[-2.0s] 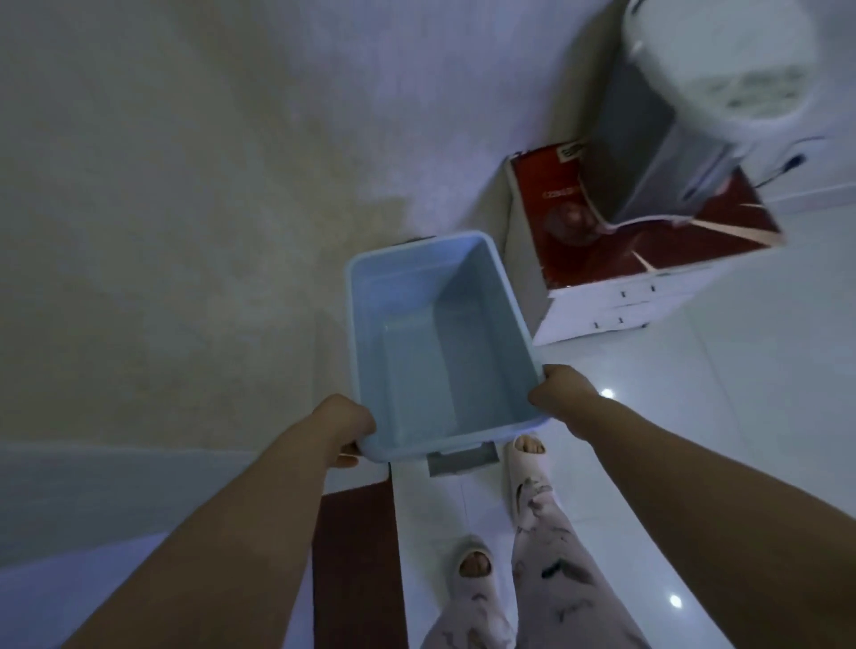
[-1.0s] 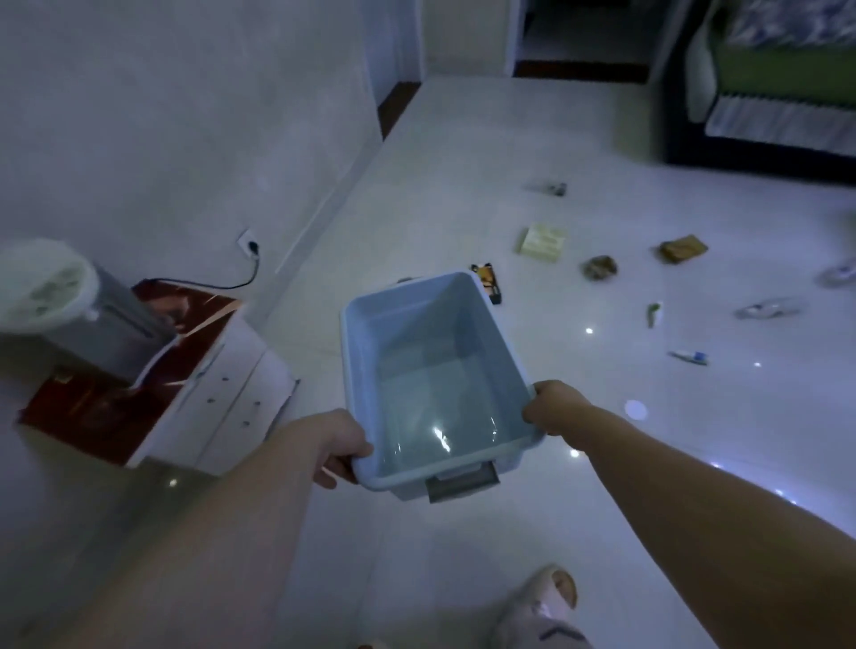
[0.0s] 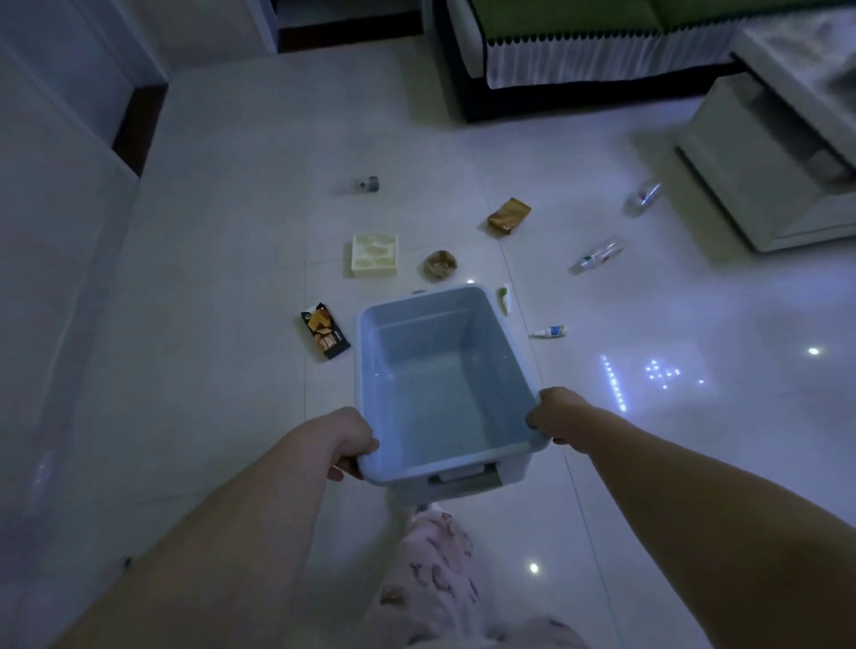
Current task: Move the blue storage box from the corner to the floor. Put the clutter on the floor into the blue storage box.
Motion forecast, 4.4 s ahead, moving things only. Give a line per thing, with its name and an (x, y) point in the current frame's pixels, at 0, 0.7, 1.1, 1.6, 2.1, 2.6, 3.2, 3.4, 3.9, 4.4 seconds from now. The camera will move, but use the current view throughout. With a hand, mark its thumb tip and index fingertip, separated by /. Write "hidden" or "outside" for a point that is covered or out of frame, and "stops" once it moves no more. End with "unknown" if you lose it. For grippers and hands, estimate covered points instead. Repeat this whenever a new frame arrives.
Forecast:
blue plastic storage box: (444, 389) (454, 344) (447, 330) (440, 321) stops
round clear lid with white center: (518, 412) (518, 412) (518, 412) (518, 412) (518, 412) (516, 415) (505, 366) (498, 327) (448, 316) (443, 343)
left hand: (370, 441)/(364, 441) (414, 392)/(409, 396) (413, 365)/(408, 365) (415, 351)/(399, 347) (442, 334)/(440, 324) (445, 334)/(445, 326) (440, 327)/(438, 322) (434, 325)/(434, 318) (421, 326)/(422, 316) (467, 306)/(467, 299)
right hand: (535, 423)/(535, 419) (510, 364)/(508, 362) (490, 352)/(489, 349) (471, 334)/(475, 336) (501, 382)/(499, 375) (508, 426)/(505, 392) (497, 377)/(505, 350) (488, 341)/(503, 318) (449, 336)/(454, 304) (511, 321)/(510, 314)

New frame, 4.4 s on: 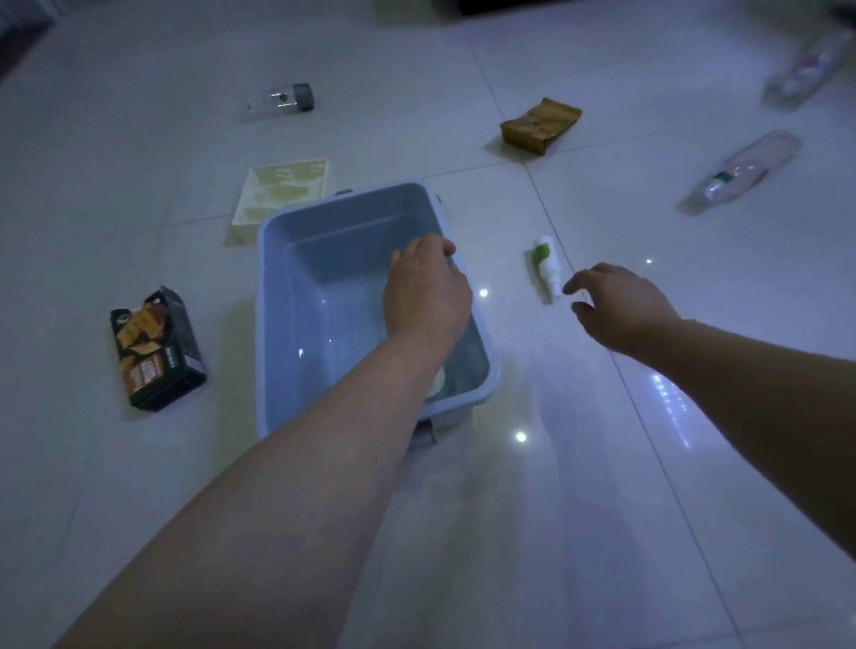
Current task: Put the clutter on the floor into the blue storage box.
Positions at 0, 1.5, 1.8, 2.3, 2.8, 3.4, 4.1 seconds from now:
blue plastic storage box: (369, 308) (369, 308) (369, 308) (353, 305) (328, 274) (315, 247) (315, 247)
small white bottle with blue label: hidden (560, 320) (468, 259) (402, 318) (365, 311) stops
small white bottle with green label: (547, 265) (547, 265) (547, 265) (547, 265) (547, 265) (547, 252) (548, 236)
left hand: (443, 258)/(446, 240) (392, 292)/(400, 264) (285, 352)/(250, 303) (247, 362)/(236, 353) (233, 324)/(217, 296) (249, 292)/(230, 264) (303, 249)/(298, 233)
right hand: (574, 302)/(566, 287) (550, 304)/(558, 292) (446, 244)/(459, 219) (375, 286)/(393, 254) (369, 283)/(363, 267) (413, 215)/(406, 216) (554, 255)/(561, 248)

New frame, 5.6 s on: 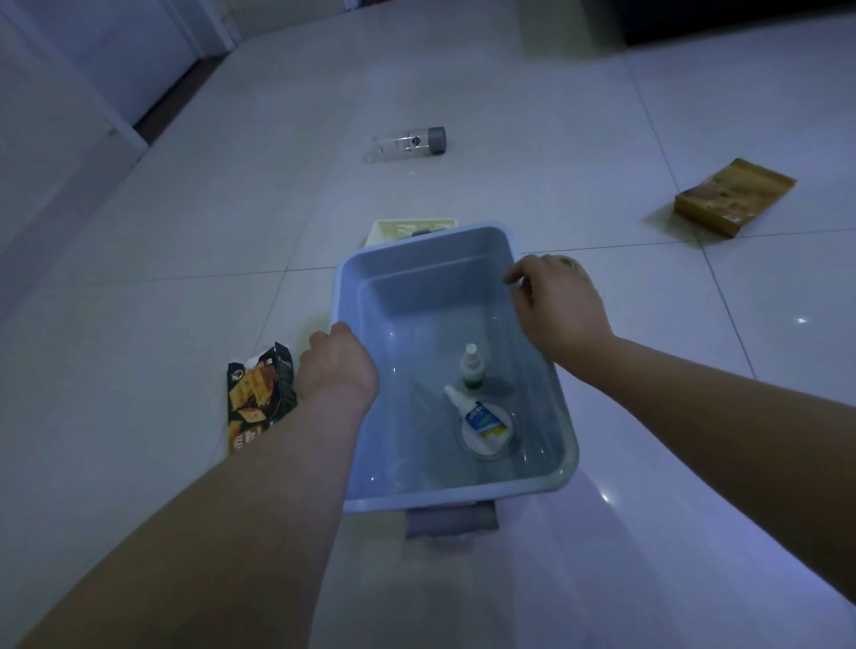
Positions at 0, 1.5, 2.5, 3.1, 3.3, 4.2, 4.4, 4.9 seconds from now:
blue plastic storage box: (444, 367) (444, 367) (456, 350) (475, 345) (472, 349) (457, 348) (458, 349) (461, 354)
brown cardboard cup holder: (575, 268) (549, 287) (473, 323) (481, 344) (486, 341) (504, 326) stops
black and orange cracker box: (259, 399) (259, 399) (259, 399) (259, 399) (259, 399) (266, 408) (287, 401) (284, 327)
left hand: (351, 365)/(341, 332) (358, 350)/(336, 325) (382, 347)/(355, 324) (376, 323)/(353, 289) (327, 330)/(315, 326) (294, 441)/(235, 434) (314, 439)/(251, 427) (311, 366)/(243, 361)
right hand: (520, 278)/(511, 269) (560, 294)/(565, 278) (494, 322)/(483, 320) (466, 326)/(456, 322) (434, 326)/(424, 325) (339, 348)/(357, 332) (337, 345)/(352, 329) (390, 325)/(387, 314)

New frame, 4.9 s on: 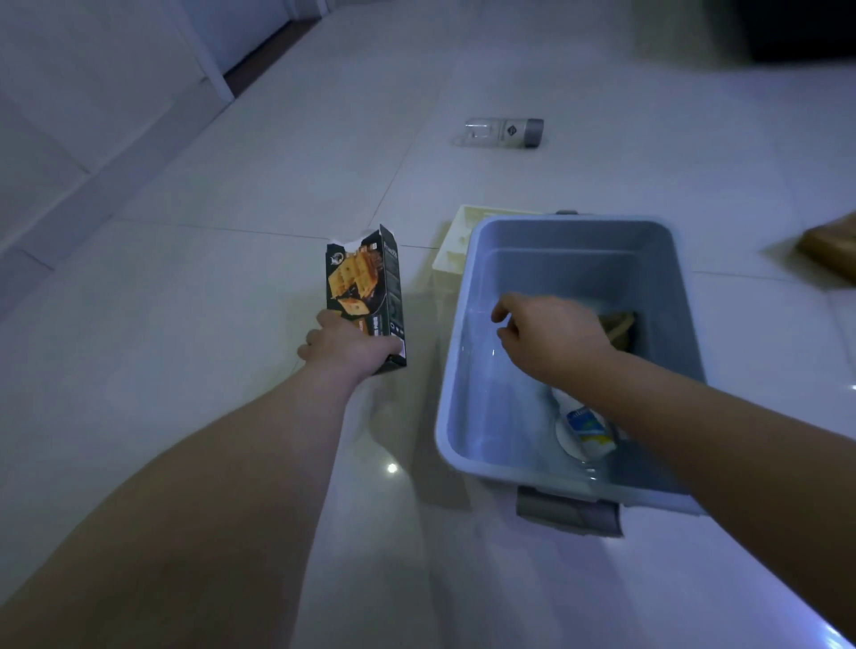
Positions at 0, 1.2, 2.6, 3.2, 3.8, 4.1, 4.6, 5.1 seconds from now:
blue plastic storage box: (572, 359) (580, 353) (793, 331) (778, 299) (720, 230) (688, 173) (670, 158) (662, 150)
black and orange cracker box: (365, 297) (524, 313) (620, 183) stops
white molded plastic tray: (468, 236) (468, 236) (468, 236) (468, 236) (468, 236) (468, 236) (468, 236) (498, 258)
left hand: (400, 342)/(329, 324) (574, 329)/(488, 286) (683, 315)/(651, 247) (671, 298)/(648, 231) (624, 219)/(612, 169) (606, 152)/(604, 126) (573, 121)/(584, 119) (564, 225)/(543, 221)
right hand: (500, 315)/(493, 302) (668, 339)/(669, 300) outside outside (813, 235)/(853, 183) (768, 176)/(812, 131) (746, 154)/(793, 104) (737, 155)/(775, 107)

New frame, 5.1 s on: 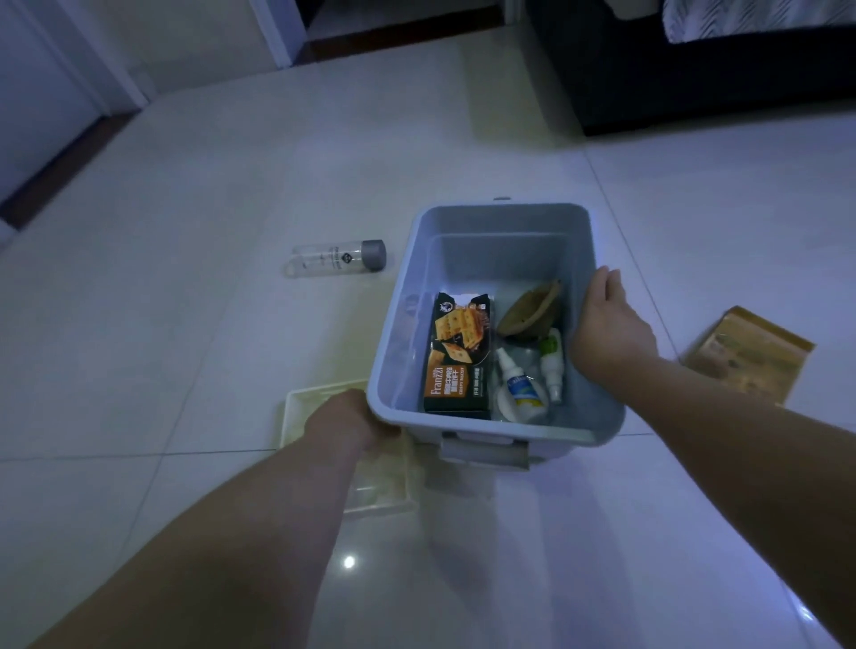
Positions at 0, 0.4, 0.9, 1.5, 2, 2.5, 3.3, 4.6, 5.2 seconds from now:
blue plastic storage box: (498, 324) (501, 324) (499, 324) (499, 324) (515, 325) (504, 318) (535, 291) (527, 251) (482, 250)
white molded plastic tray: (348, 448) (350, 447) (293, 447) (361, 221) (478, 283) (472, 311) (472, 265) stops
clear bottle with gray cap: (338, 258) (338, 258) (338, 258) (338, 258) (338, 258) (338, 258) (338, 258) (334, 268) (353, 312)
left hand: (406, 428)/(386, 408) (429, 461)/(419, 421) (342, 455)/(339, 446) (352, 286)/(349, 279) (434, 334)/(457, 316) (420, 290)/(410, 293) (365, 275)/(370, 280) (355, 275)/(362, 249) (372, 279)/(348, 283)
right hand: (583, 325)/(610, 263) (581, 337)/(608, 265) (540, 342)/(545, 268) (557, 344)/(578, 273) (583, 337)/(613, 281) (582, 333)/(608, 265) (415, 301)/(449, 263) (438, 263)/(454, 235) (405, 263)/(434, 244)

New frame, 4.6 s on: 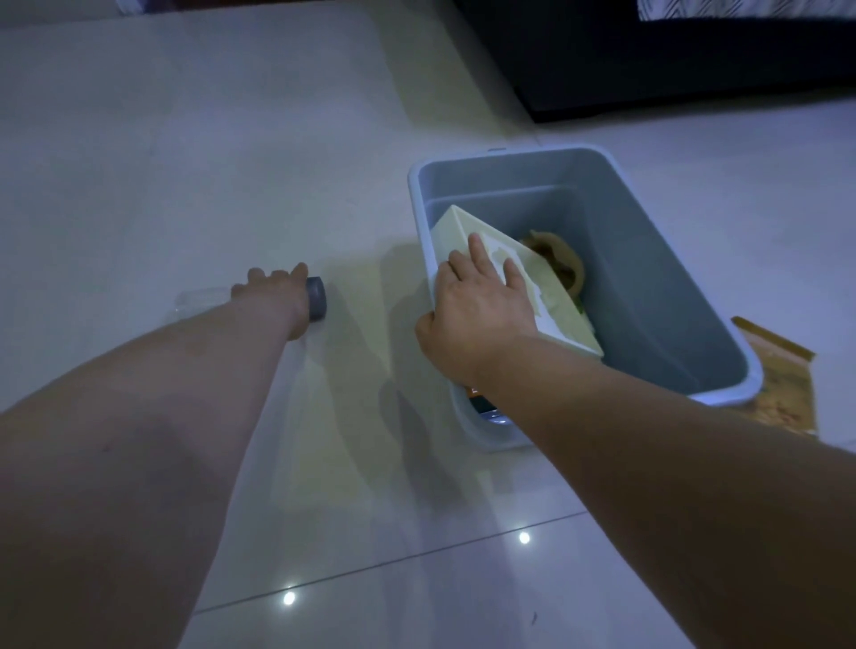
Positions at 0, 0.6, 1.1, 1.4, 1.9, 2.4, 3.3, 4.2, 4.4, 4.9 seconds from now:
blue plastic storage box: (572, 286) (521, 292) (552, 305) (581, 305) (565, 310) (557, 326) (559, 320) (561, 347) (546, 342) (589, 322)
clear bottle with gray cap: (254, 302) (295, 376) (376, 362) (521, 280) (621, 313) (621, 313) (621, 313) (621, 313) hidden hidden
golden brown snack pouch: (776, 381) (776, 381) (776, 381) (776, 381) (776, 381) (776, 381) (784, 377) (610, 258) (554, 306) (625, 328)
left hand: (291, 313)/(295, 273) (325, 325)/(285, 330) (336, 236)/(328, 290) (479, 145)/(438, 214) (604, 330)/(612, 363) (692, 363)/(628, 373) (699, 351)/(627, 370) (422, 414)/(390, 361) (407, 424)/(358, 402) (471, 402)/(434, 383)
right hand: (436, 305)/(447, 258) (397, 314)/(426, 275) (588, 387)/(582, 344) (660, 331)/(657, 283) (705, 336)/(692, 332) (777, 412)/(738, 389) (792, 421)/(778, 369) (651, 342)/(616, 253) (601, 368)/(561, 285) (725, 366)/(701, 337)

